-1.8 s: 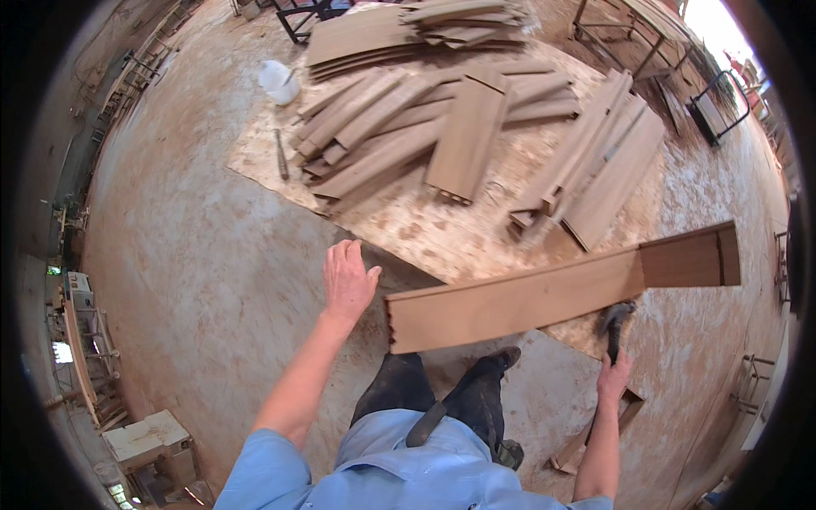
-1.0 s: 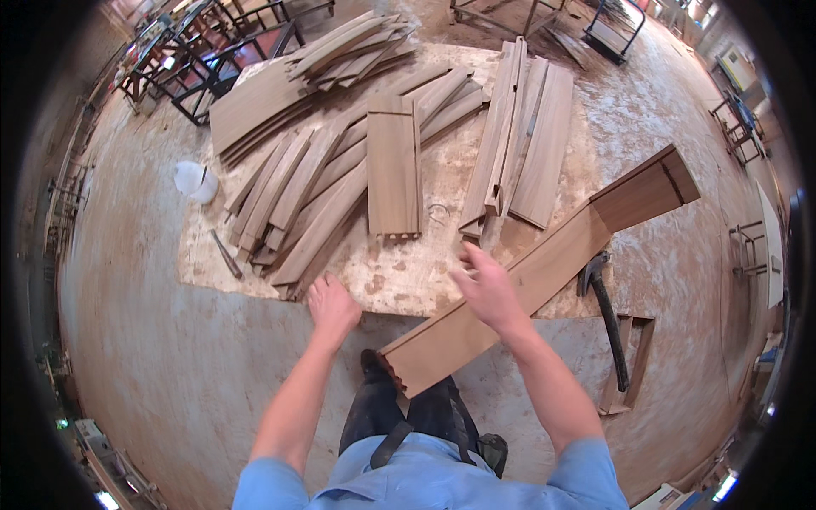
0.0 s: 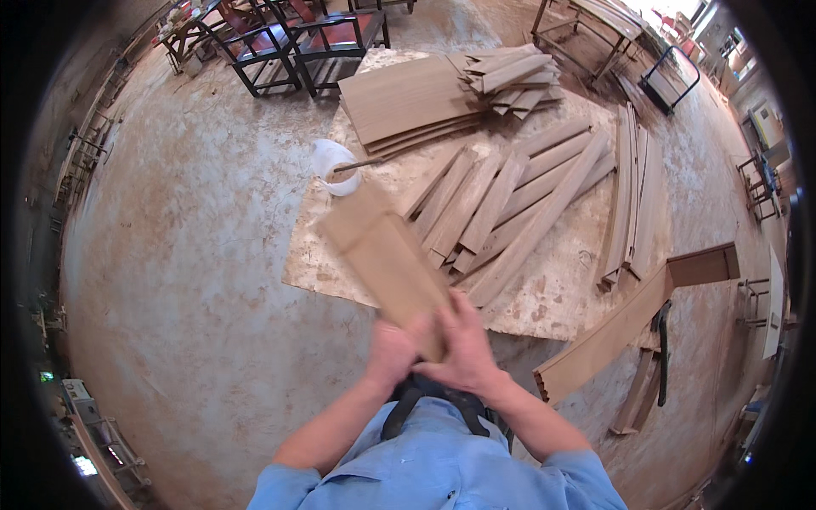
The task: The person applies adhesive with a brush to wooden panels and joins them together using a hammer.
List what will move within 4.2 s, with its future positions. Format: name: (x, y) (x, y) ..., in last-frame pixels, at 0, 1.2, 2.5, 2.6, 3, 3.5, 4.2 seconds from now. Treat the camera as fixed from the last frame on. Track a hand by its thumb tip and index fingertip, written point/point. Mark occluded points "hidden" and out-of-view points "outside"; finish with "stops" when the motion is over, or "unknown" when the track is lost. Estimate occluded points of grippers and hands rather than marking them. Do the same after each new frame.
short grooved dovetailed wooden panel: (386, 264) (287, 294) (246, 259) (233, 256) (236, 237) (243, 221) (271, 247)
wood-handled chisel: hidden (377, 266) (375, 239) (376, 237) (381, 244) stops
left hand: (428, 326)/(420, 301) (287, 320)/(288, 305) (252, 298)/(246, 289) (239, 288)/(232, 281) (218, 248)/(232, 243) (244, 248)/(245, 240) (264, 261)/(268, 251)
right hand: (431, 360)/(453, 301) (385, 286)/(391, 281) (383, 270)/(381, 251) (383, 268)/(379, 248) (380, 177)/(388, 180) (359, 174)/(363, 172) (396, 145)/(393, 157)

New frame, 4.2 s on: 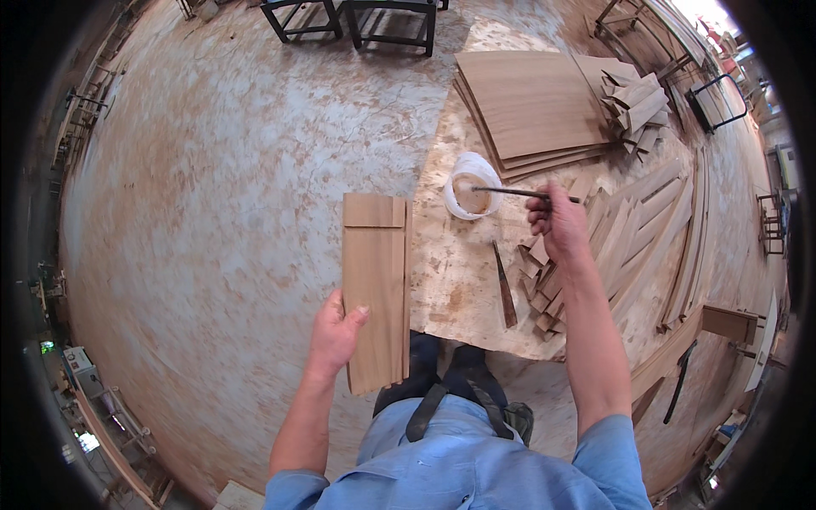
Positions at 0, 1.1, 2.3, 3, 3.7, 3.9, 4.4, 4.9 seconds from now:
short grooved dovetailed wooden panel: (376, 291) (385, 297) (369, 274) (386, 317) (408, 349) stops
wood-handled chisel: (504, 284) (504, 284) (504, 284) (504, 284) (490, 294) (452, 323) (443, 323) (443, 313)
thin dark glue brush: (523, 193) (461, 234) (429, 269) (501, 189) (501, 195) stops
left hand: (364, 307)/(364, 289) (372, 317)/(371, 298) (363, 315)/(353, 300) (368, 333)/(372, 313) (388, 352)/(393, 346) stops
right hand: (550, 182)/(540, 191) (484, 221)/(479, 233) (442, 276)/(440, 276) (545, 190)/(533, 196) (504, 328)/(502, 308) (476, 344)/(472, 324) (467, 335)/(462, 324) (472, 333)/(453, 313)

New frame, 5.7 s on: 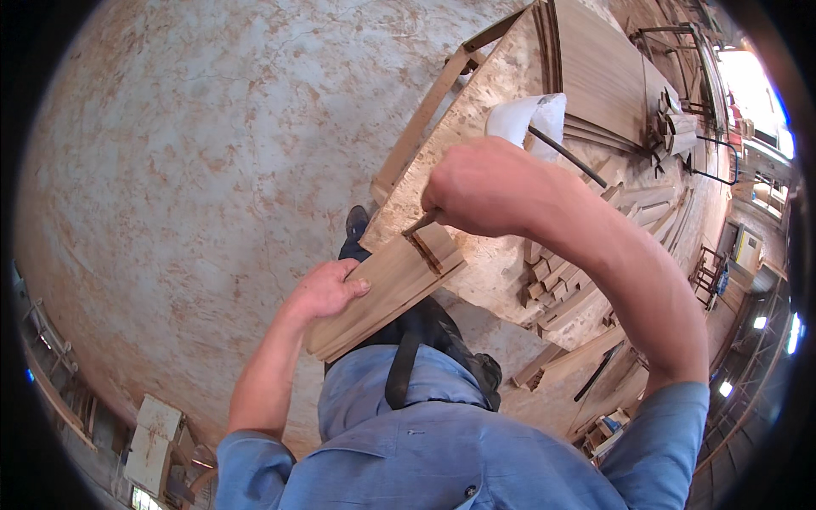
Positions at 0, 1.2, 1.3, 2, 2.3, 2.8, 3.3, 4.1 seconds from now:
short grooved dovetailed wooden panel: (383, 289) (399, 302) (404, 309) (364, 292) (334, 257) (289, 174) (289, 134) (339, 118)
wood-handled chisel: (428, 218) (498, 207) stops
thin dark glue brush: (566, 154) (566, 154) (566, 154) (566, 154) (566, 154) (562, 147) (576, 166) (649, 224)
left hand: (367, 287)/(363, 279) (359, 320)/(344, 313) (366, 326)/(352, 321) (339, 319)/(322, 314) (305, 287)/(300, 271) (247, 212)/(257, 185) (268, 178)/(273, 151) (336, 164)/(333, 124)
right hand: (459, 205)/(456, 206) (471, 277)/(470, 268) (460, 293)/(455, 283) (472, 307)/(470, 302) (550, 224)/(544, 213) (561, 147)/(551, 136) (586, 153)/(574, 159) (632, 207)/(619, 203)

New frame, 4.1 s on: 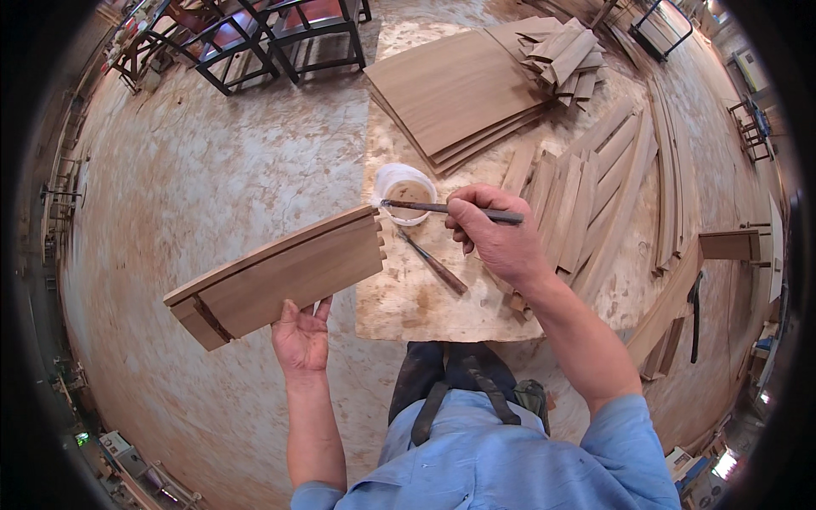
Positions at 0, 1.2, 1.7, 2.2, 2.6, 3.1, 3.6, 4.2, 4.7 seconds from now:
short grooved dovetailed wooden panel: (278, 277) (292, 270) (291, 271) (297, 260) (299, 256) (298, 251) (296, 247) (297, 245) (292, 250)
thin dark glue brush: (450, 209) (465, 223) (457, 246) (460, 254) (470, 243) (458, 259) (460, 250) (463, 261) (458, 267)
left hand: (285, 300)/(281, 279) (294, 296)/(292, 275) (298, 294)/(290, 273) (296, 288)/(298, 269) (296, 285)/(300, 264) unknown
right hand: (454, 202)/(446, 207) (487, 211)/(462, 220) (456, 255)/(453, 246) (456, 263)/(455, 249) (477, 247)/(463, 243) (451, 270)/(451, 259) (457, 263)/(456, 249) (460, 277)/(458, 262) (456, 281)/(452, 271)

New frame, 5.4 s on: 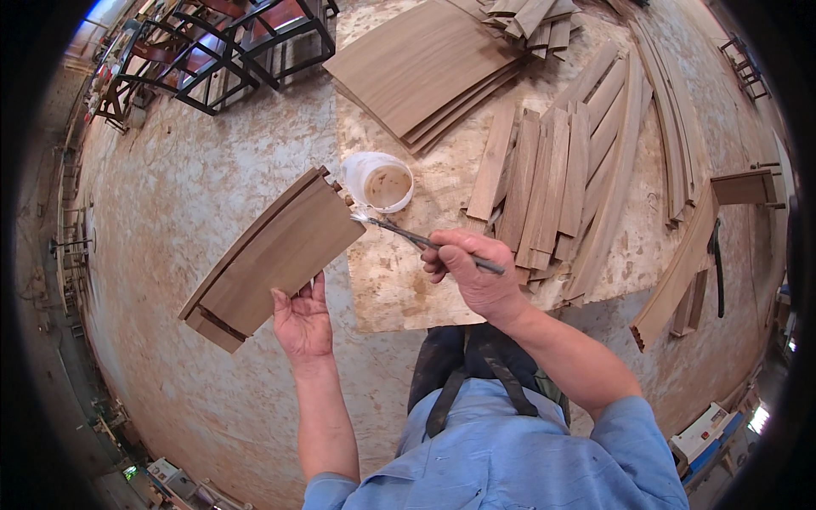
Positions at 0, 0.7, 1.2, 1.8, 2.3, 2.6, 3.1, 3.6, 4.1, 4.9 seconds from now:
short grooved dovetailed wooden panel: (273, 258) (273, 260) (275, 260) (285, 260) (285, 264) (282, 260) (273, 274) (420, 368) (597, 380) (620, 405)
thin dark glue brush: (431, 245) (408, 253) (411, 236) (387, 226) (416, 216) (426, 165) (440, 180) (454, 195) stops
left hand: (271, 288)/(275, 266) (266, 295)/(272, 275) (267, 295)/(275, 277) (272, 296)/(282, 280) (274, 300)/(284, 283) (270, 297)/(278, 280) (245, 315)/(254, 299) (393, 416)/(410, 396) (586, 416)/(586, 394) (638, 386)/(621, 387)
right hand: (444, 250)/(431, 242) (423, 282)/(409, 261) (425, 268)/(412, 246) (408, 255)/(395, 235) (415, 224)/(403, 207) (420, 165)/(411, 174) (626, 306)/(619, 300) (706, 311)/(706, 307) (701, 319)/(702, 311) (669, 298)/(663, 274)

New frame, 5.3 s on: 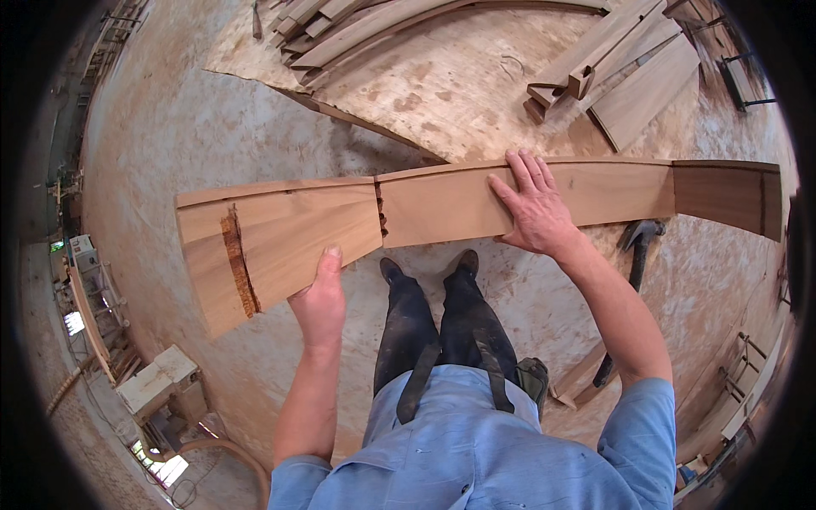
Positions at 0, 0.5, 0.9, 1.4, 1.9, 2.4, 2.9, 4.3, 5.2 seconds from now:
claw hammer with black handle: (636, 274) (636, 274) (636, 274) (631, 303) (392, 323) (358, 263) (362, 267) (532, 428) (555, 416)
long L-shaped wooden panel assembly: (561, 194) (570, 192) (588, 189) (573, 200) (551, 205) (548, 209) (567, 206) (546, 188) (327, 358)
short grooved dovetailed wooden panel: (281, 246) (304, 231) (293, 239) (317, 221) (408, 201) (414, 201) (380, 173) (241, 202) (165, 356)
left hand: (331, 251)/(313, 233) (371, 242)/(356, 230) (362, 250)/(348, 236) (312, 233)/(313, 190) (363, 197)/(395, 163) (367, 190)/(396, 165) (375, 180)/(390, 161) (438, 203)/(445, 194) (272, 366)/(272, 357)
right hand: (500, 234)/(494, 178) (502, 235)/(494, 179) (585, 247)/(611, 207) (615, 318)/(622, 323) (395, 351)/(415, 339) (359, 289)/(383, 283) (363, 299)/(387, 296) (527, 423)/(523, 429) (556, 413)/(562, 419)

